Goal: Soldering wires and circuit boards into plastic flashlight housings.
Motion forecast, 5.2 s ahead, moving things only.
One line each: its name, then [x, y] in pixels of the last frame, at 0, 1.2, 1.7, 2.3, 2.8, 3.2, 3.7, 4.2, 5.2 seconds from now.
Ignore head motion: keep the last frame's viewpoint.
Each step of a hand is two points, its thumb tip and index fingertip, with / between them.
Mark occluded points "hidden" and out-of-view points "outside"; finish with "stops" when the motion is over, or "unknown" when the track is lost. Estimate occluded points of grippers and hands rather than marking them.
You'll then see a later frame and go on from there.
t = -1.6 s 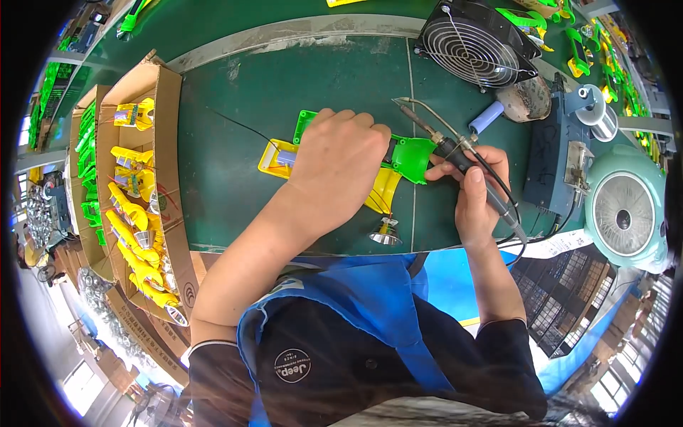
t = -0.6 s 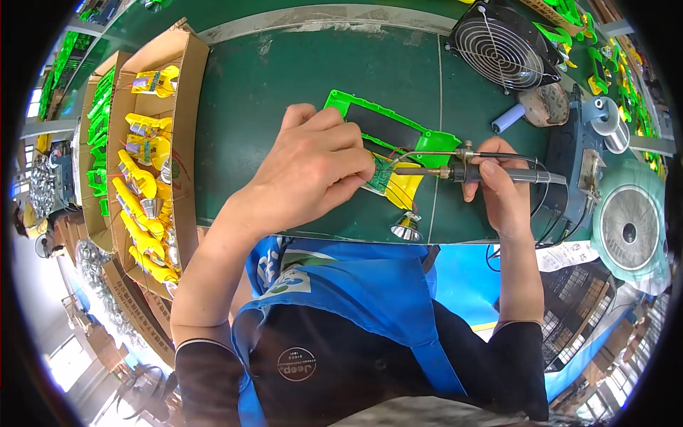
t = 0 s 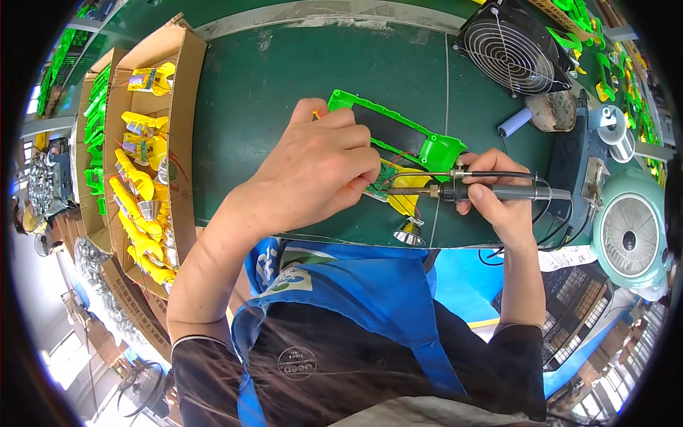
soldering iron with solder feed tube: [472, 192] [523, 184] [510, 183] [493, 162] [492, 157] [496, 161] [523, 185] [529, 191] [470, 133]
green flashlight housing half: [397, 131] [370, 103] outside outside stops
yellow flashlight housing with circuit board: [374, 179] [375, 134] outside outside stops
bunch of green housing halves: hidden [90, 107] [90, 107] [110, 101] [111, 107] [56, 119] [360, 52] [358, 57] [358, 57]
green flashlight housing half: hidden hidden hidden hidden hidden hidden hidden [394, 133] [377, 142]
yellow flashlight housing with circuit board: [153, 79] [153, 79] [153, 79] [153, 79] [153, 79] [153, 79] [153, 79] [153, 79] [182, 68]
left hand: [356, 178]/[361, 178] [322, 139]/[324, 114] outside [116, 123]/[108, 83] [114, 138]/[105, 105] [66, 135]/[43, 120] [360, 72]/[387, 2] [405, 197]/[446, 128] [172, 41]/[176, 35]
right hand: [469, 183]/[469, 176] [539, 194]/[527, 179] [529, 186]/[518, 182] [507, 164]/[496, 165] [500, 156]/[497, 151] [509, 164]/[503, 152] [542, 194]/[530, 177] [546, 206]/[537, 185] [483, 155]/[484, 122]

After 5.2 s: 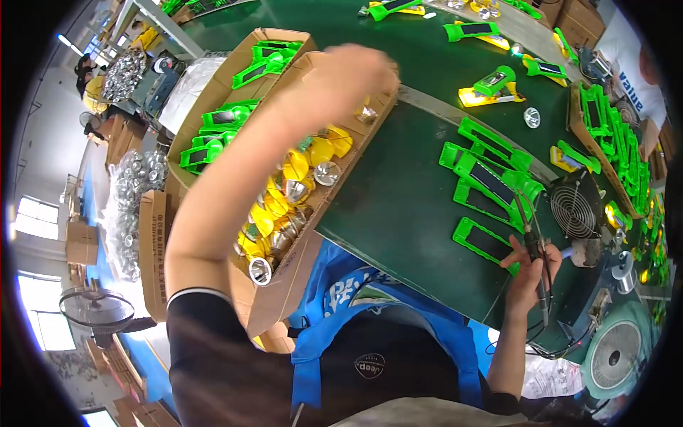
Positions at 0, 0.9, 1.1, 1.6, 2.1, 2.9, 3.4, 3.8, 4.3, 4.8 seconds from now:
soldering iron with solder feed tube: [535, 249] [564, 273] [556, 303] [540, 309] [538, 310] [521, 308] [508, 308] stops
yellow flashlight housing with circuit board: [357, 104] [426, 184] [447, 257] [463, 251] [461, 258] [457, 261] [462, 262] [463, 262] stops
left hand: [382, 84]/[383, 81] [394, 195]/[420, 168] [433, 269]/[451, 250] [446, 262]/[464, 242] [440, 259]/[466, 246] [460, 262]/[463, 256] stops
right hand: [539, 263]/[543, 244] [568, 296]/[573, 274] [558, 321]/[564, 301] [551, 317]/[547, 306] [548, 317]/[544, 306] [527, 311]/[527, 304] [510, 309]/[514, 304] [508, 309]/[512, 306] [509, 314]/[516, 308] [506, 311]/[511, 305]

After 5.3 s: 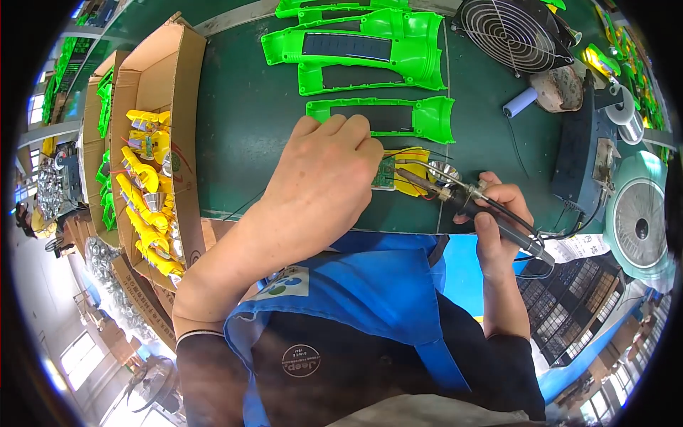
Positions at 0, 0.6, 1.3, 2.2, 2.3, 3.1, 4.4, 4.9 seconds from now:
soldering iron with solder feed tube: [470, 207] [494, 161] [451, 109] [472, 154] [472, 153] [475, 159] [497, 161] [510, 148]
green flashlight housing half: [380, 118] [380, 118] [384, 110] [408, 140] [408, 140] [408, 140] [408, 140] [421, 138]
yellow flashlight housing with circuit board: [368, 170] [367, 170] [339, 172] stops
left hand: [357, 172]/[360, 168] [356, 173]/[359, 170] [402, 164]/[417, 154] [355, 127]/[360, 123] [355, 126]/[361, 122] [354, 122]/[360, 119] [352, 121]/[362, 118] [371, 162]/[372, 158]
right hand: [476, 215]/[484, 197] [489, 180]/[507, 154] [426, 113]/[444, 83] [473, 141]/[473, 140] [473, 142]/[473, 141] [473, 155]/[476, 146] [515, 168]/[509, 155] [526, 162]/[523, 143]

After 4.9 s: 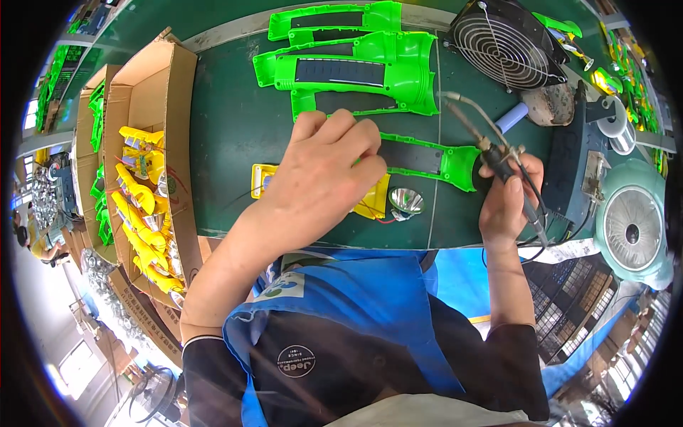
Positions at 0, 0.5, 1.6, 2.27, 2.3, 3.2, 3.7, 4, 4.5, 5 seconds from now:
soldering iron with solder feed tube: [499, 165] [466, 165] [503, 183] [492, 186] [491, 186] [475, 195] [450, 200] [451, 202] [477, 201] [513, 185]
green flashlight housing half: [411, 158] [377, 166] [379, 165] [371, 159] [371, 159] [371, 159] [371, 159] [371, 159] [371, 159] [373, 175]
yellow flashlight housing with circuit board: [322, 189] [322, 189] [322, 189] [322, 189] [322, 189] [348, 206] [349, 207] [350, 209] [350, 208] [338, 204]
left hand: [362, 183]/[363, 180] [377, 177]/[383, 174] [374, 174]/[376, 176] [319, 218]/[317, 210] [298, 231]/[295, 222] [322, 219]/[328, 216] [333, 209]/[337, 210] [337, 206]/[339, 208] [335, 205]/[338, 206] [343, 164]/[345, 147]
right hand: [515, 180]/[512, 159] [483, 176]/[473, 153] [513, 198]/[510, 175] [497, 200]/[498, 173] [498, 200]/[500, 174] [485, 194]/[475, 179] [451, 192]/[449, 184] [448, 197]/[450, 185] [491, 202]/[484, 182] [529, 188]/[512, 170]

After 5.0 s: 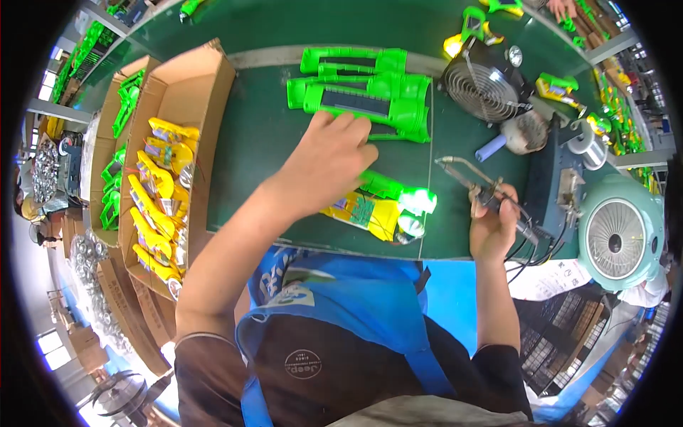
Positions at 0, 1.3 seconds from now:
green flashlight housing half: [379, 186] outside
yellow flashlight housing with circuit board: [347, 207] [373, 3]
left hand: [354, 177]/[358, 160] [343, 118]/[356, 93]

